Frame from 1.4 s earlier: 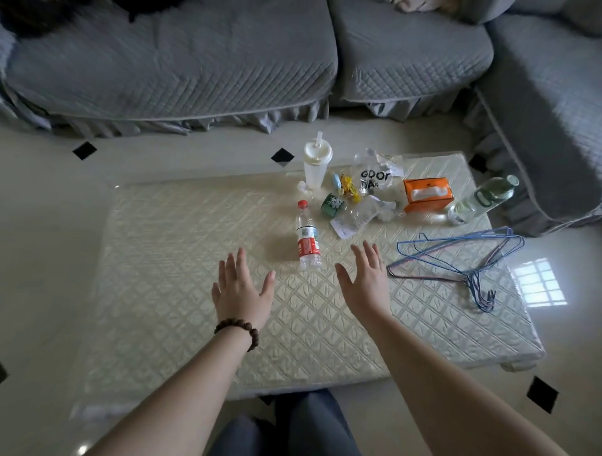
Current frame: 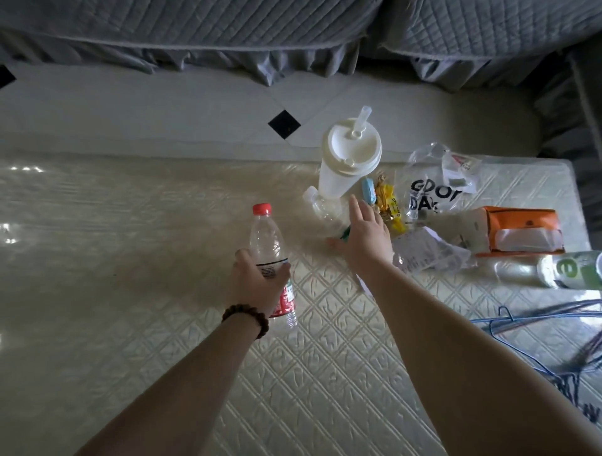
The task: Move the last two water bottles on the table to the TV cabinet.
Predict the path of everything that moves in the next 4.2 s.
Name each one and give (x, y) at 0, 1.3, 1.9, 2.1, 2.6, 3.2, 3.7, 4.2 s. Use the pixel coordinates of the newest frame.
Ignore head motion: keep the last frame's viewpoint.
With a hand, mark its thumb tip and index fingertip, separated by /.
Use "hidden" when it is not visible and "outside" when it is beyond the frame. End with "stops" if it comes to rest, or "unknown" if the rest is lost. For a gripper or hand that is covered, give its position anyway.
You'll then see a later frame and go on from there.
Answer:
red-capped bottle with red label: (273, 268) outside hidden hidden hidden hidden hidden outside

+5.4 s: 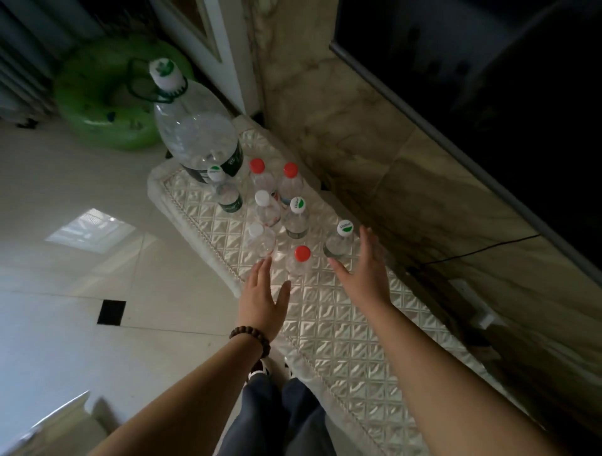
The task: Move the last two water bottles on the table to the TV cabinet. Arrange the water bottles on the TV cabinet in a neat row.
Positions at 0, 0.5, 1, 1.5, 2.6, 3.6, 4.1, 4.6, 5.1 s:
small bottle with green label: (226, 191) (226, 191) (226, 191) (216, 187) (218, 179) stops
red-capped bottle with red label: (262, 181) (262, 181) (262, 181) (253, 177) (235, 163) stops
red-capped bottle with blue and red label: (290, 185) (290, 185) (290, 185) (290, 185) (290, 185) (267, 188) (256, 183) stops
clear bottle with white cap: (268, 210) (268, 210) (268, 210) (268, 210) (268, 210) (235, 200) stops
left hand: (287, 279)/(268, 256) (208, 232)/(184, 207) (207, 185)/(188, 166) (220, 181)/(208, 170) (249, 197)/(241, 183) (235, 194)/(229, 180) (235, 193)/(227, 180) (239, 191)/(223, 176) (248, 238)/(232, 221)
right hand: (330, 257)/(363, 226) (286, 231)/(305, 200) (247, 165)/(251, 142) (247, 169)/(251, 157) (271, 170)/(274, 146) (263, 177)/(266, 165) (250, 176)/(250, 164) (249, 178)/(249, 161) (282, 202)/(292, 180)

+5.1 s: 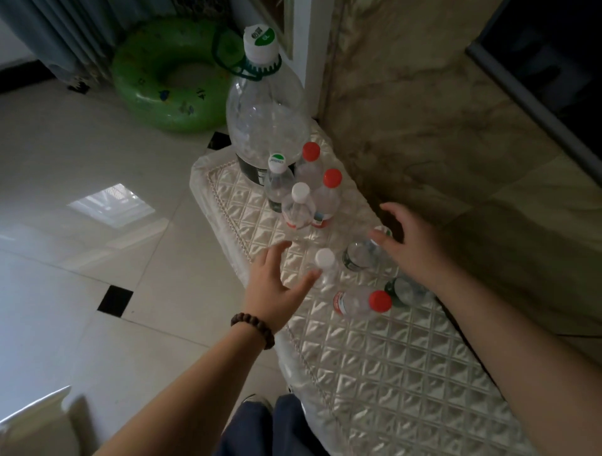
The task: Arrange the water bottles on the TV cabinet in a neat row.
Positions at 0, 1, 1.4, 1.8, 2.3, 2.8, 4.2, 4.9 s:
clear bottle with white cap: (319, 268) (315, 239) stops
small bottle with green label: (363, 251) (344, 228) (338, 225) stops
left hand: (320, 269)/(295, 240) (325, 249)/(304, 220) (320, 246)/(297, 222) (306, 206)/(285, 196) (304, 202)/(296, 188) (309, 201)/(295, 184) (324, 253)/(301, 233) (381, 301)/(364, 278)
right hand: (367, 229)/(380, 202) (344, 214)/(349, 199) (338, 212)/(342, 196) (339, 190)/(346, 171) (322, 186)/(322, 170) (322, 186)/(323, 163) (365, 224)/(366, 195) (419, 284)/(426, 265)

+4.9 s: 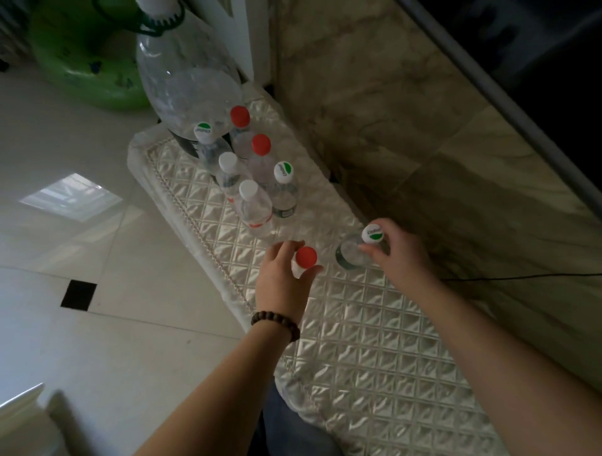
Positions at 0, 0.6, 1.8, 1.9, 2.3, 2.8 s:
red-capped bottle with red label: (297, 267) (266, 239) (271, 232) stops
small bottle with green label: (357, 248) (297, 219) (303, 216) stops
left hand: (320, 266)/(303, 245) (282, 232)/(266, 220) (237, 207)/(234, 202) (236, 209)/(231, 204) (234, 209)/(231, 203) (211, 188)/(207, 187)
right hand: (359, 245)/(366, 225) (292, 213)/(296, 193) (293, 175)/(281, 189) (292, 176)/(279, 190) (288, 177)/(278, 192) (284, 146)/(285, 155)

